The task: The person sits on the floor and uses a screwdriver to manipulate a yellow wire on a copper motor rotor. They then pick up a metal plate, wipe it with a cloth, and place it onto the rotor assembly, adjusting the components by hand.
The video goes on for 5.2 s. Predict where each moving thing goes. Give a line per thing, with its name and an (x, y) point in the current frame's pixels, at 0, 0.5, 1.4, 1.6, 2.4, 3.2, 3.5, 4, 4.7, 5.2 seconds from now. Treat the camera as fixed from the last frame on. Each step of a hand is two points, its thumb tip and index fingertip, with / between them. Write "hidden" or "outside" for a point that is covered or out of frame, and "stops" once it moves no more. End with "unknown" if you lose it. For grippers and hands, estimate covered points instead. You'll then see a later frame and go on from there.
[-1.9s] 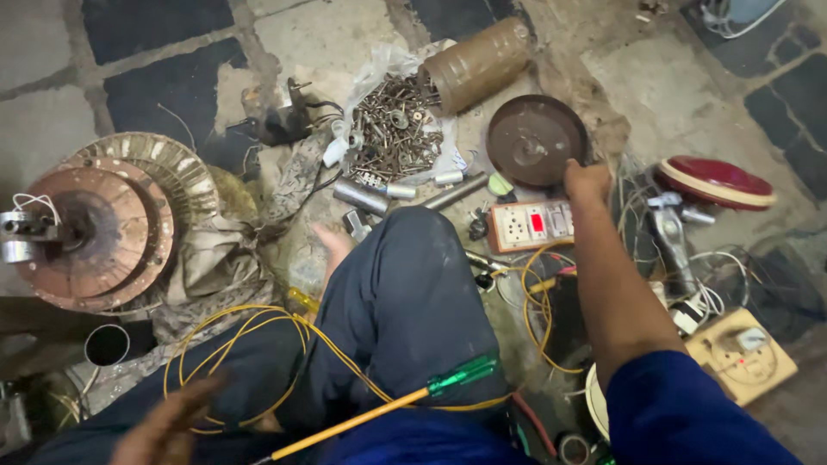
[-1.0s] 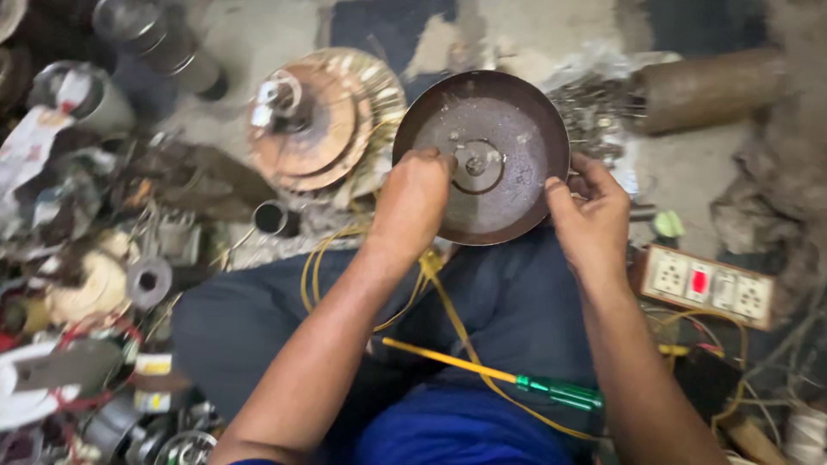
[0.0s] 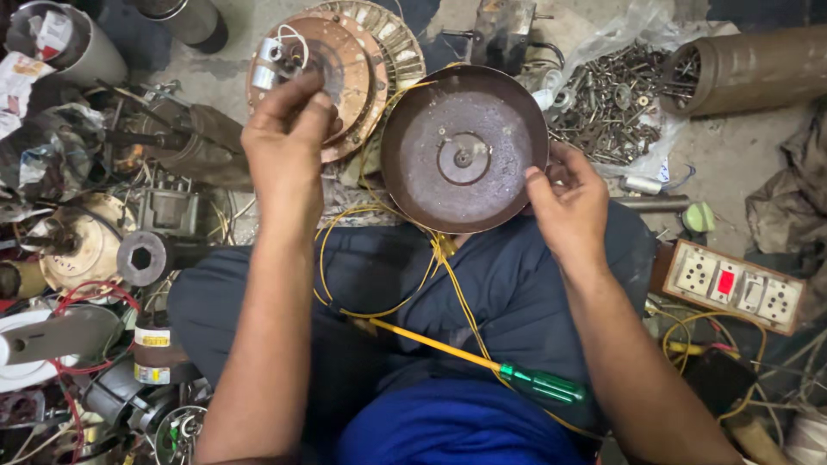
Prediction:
round brown metal cover plate: (465, 150) (464, 155) (468, 159) (468, 158) (462, 164) (466, 144) (469, 145) (476, 136) (544, 102) (386, 186)
left hand: (321, 101)/(316, 86) (429, 145)/(436, 136) (434, 148)/(435, 140) (440, 151)/(435, 131) (461, 147)/(460, 142) (498, 173)/(501, 159) (512, 177)/(501, 167) (349, 248)/(349, 241) (400, 193)/(406, 173) (327, 206)/(350, 194)
right hand: (533, 170)/(544, 145) (528, 174)/(540, 147) (531, 179)/(542, 153) (531, 177)/(540, 152) (529, 181)/(538, 153) (533, 173)/(550, 139) (542, 176)/(555, 143) (526, 153)/(543, 100) (607, 128)/(621, 107) (670, 141)/(704, 104)

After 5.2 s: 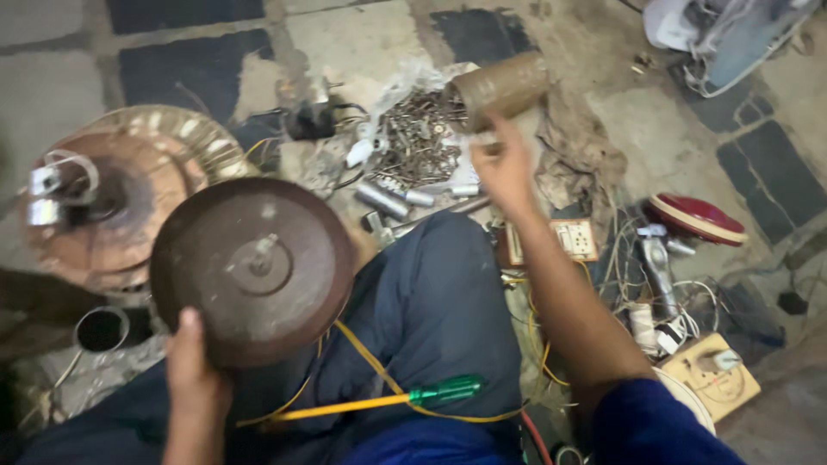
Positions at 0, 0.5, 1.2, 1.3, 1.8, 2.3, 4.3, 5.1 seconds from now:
round brown metal cover plate: (252, 271) (281, 291) (375, 220) (311, 245) (272, 223) (306, 242) (252, 242) (328, 306)
dirty beige cloth rag: (578, 155) (567, 150) (354, 137) (283, 142) (328, 214) (288, 249) (305, 140) (312, 244)
left hand: (190, 317)/(215, 293) (193, 313)/(214, 295) (311, 188)/(297, 156) (268, 230)/(251, 204) (280, 281)/(249, 261) (231, 291)/(232, 262) (239, 258)/(230, 265) (279, 296)/(263, 292)
right hand: (478, 153)/(488, 121) (567, 188)/(591, 154) (371, 182)/(380, 129) (304, 250)/(261, 209) (302, 263)/(308, 236) (295, 220)/(288, 215) (266, 167)/(270, 165) (331, 289)/(313, 253)

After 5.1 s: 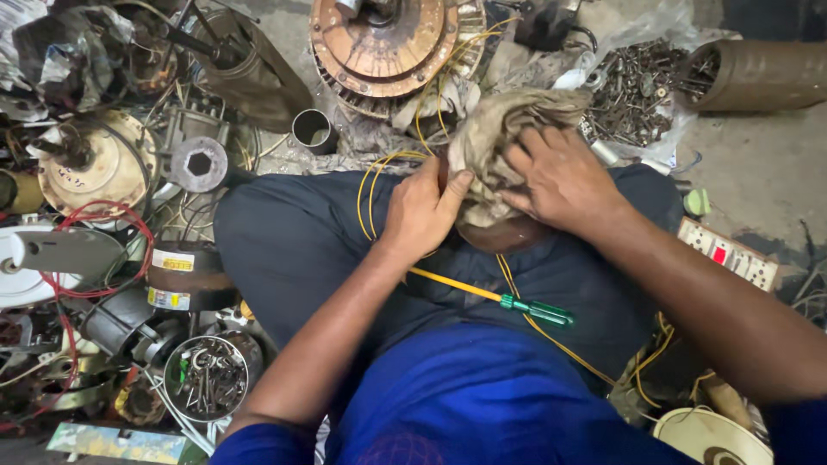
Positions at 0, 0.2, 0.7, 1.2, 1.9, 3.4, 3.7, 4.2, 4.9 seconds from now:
round brown metal cover plate: (498, 207) (502, 155) (335, 88) (120, 150) (152, 147) (409, 10) (400, 25) (398, 38) (421, 30)
dirty beige cloth rag: (504, 149) (515, 174) (522, 256) (502, 205) stops
copper fan motor rotor assembly: (384, 36) (384, 36) (384, 36) (365, 14) (381, 10) outside outside outside outside
left hand: (468, 174)/(445, 168) (465, 164)/(440, 166) (253, 126)/(244, 123) (67, 222)/(67, 206) (82, 206)/(100, 194) (337, 41)/(364, 49) (352, 27)/(369, 43) (384, 57)/(375, 78) (364, 37)/(393, 29)
right hand: (504, 195)/(510, 153) (494, 222)/(497, 190) (512, 240)/(516, 195) (411, 21)/outside (385, 1)/outside outside outside outside outside

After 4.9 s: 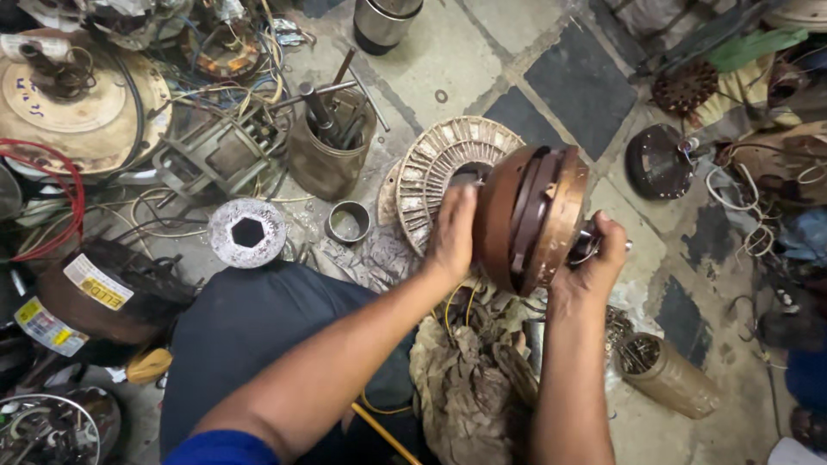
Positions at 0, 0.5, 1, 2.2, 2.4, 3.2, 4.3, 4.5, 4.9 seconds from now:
round brown metal cover plate: (507, 217) (505, 239) (506, 240) (495, 240) (501, 241) (492, 244) (487, 254) (470, 257) (494, 259)
copper fan motor rotor assembly: (553, 220) (556, 236) (561, 240) (553, 245) (557, 244) (545, 246) (545, 255) (538, 262) (545, 262)
left hand: (467, 191)/(477, 192) (494, 189)/(496, 215) (513, 199)/(481, 214) (554, 242)/(572, 190) (550, 227)/(568, 188) (548, 225)/(569, 191) (545, 221)/(566, 196) (538, 240)/(568, 230) (548, 259)/(568, 237)
right hand: (606, 216)/(597, 217) (610, 224)/(602, 220) (611, 233)/(608, 231) (611, 249)/(593, 238) (607, 246)/(592, 241) (594, 254)/(565, 207) (598, 261)/(583, 227) (594, 259)/(582, 218) (587, 256)/(570, 235)

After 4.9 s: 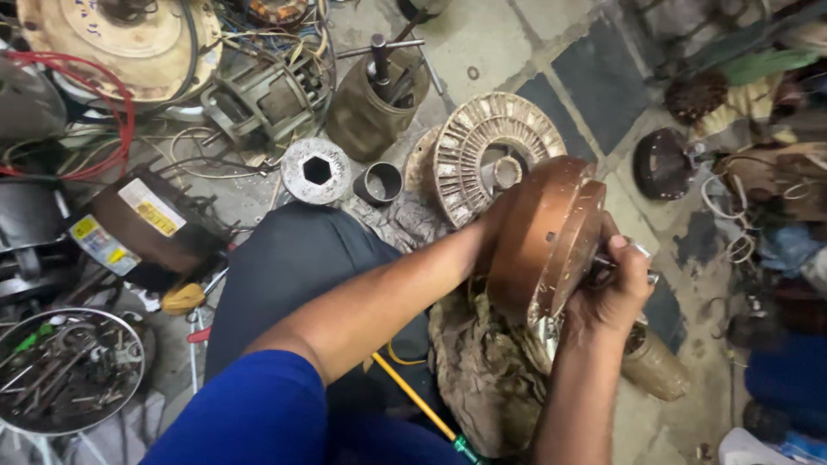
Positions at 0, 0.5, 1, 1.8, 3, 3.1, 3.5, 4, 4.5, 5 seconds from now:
round brown metal cover plate: (530, 238) (534, 240) (515, 307) (631, 388) (567, 345) (557, 343) (524, 289) (510, 168) (512, 164) (511, 158)
copper fan motor rotor assembly: (576, 245) (585, 250) (555, 316) (614, 397) (578, 352) (570, 348) (566, 311) (549, 149) (534, 140) (524, 138)
left hand: (588, 242)/(606, 223) (584, 254)/(604, 221) (554, 266)/(561, 263) (616, 441)/(658, 333) (571, 394)/(586, 279) (565, 388)/(564, 273) (549, 312)/(537, 254) (517, 113)/(521, 121) (496, 102)/(485, 92) (478, 101)/(474, 87)
right hand: (621, 243)/(604, 221) (626, 252)/(605, 215) (595, 307)/(586, 289) (659, 405)/(641, 386) (615, 360)/(601, 350) (608, 353)/(599, 346) (616, 309)/(623, 296) (587, 119)/(600, 124) (547, 110)/(586, 124) (595, 134)/(585, 124)

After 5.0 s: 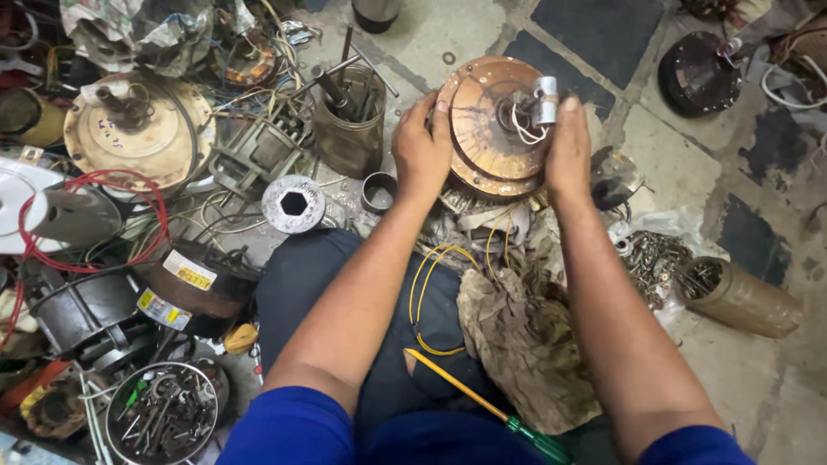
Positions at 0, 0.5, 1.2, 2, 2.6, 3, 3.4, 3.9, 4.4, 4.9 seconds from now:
round brown metal cover plate: (491, 149) (492, 157) (474, 151) (520, 250) (492, 403) (491, 371) (491, 374) (493, 365) (495, 375) (498, 371)
copper fan motor rotor assembly: (499, 125) (506, 128) (489, 120) (574, 257) (574, 420) (589, 404) (561, 393) (549, 382) (590, 385) (549, 392)
left hand: (439, 106)/(434, 92) (435, 118)/(446, 124) (418, 116)/(431, 130) (489, 190)/(528, 197) (476, 302)/(509, 311) (489, 274)/(521, 293) (480, 290)/(510, 303) (475, 288)/(502, 301) (480, 293)/(506, 310) (478, 290)/(512, 301)
right hand: (570, 99)/(563, 88) (569, 108)/(556, 114) (494, 80)/(553, 82) (633, 257)/(583, 232) (661, 407)/(609, 373) (690, 412)/(642, 373) (638, 385)/(590, 357) (610, 371)/(582, 347) (675, 390)/(630, 340) (608, 374)/(570, 339)

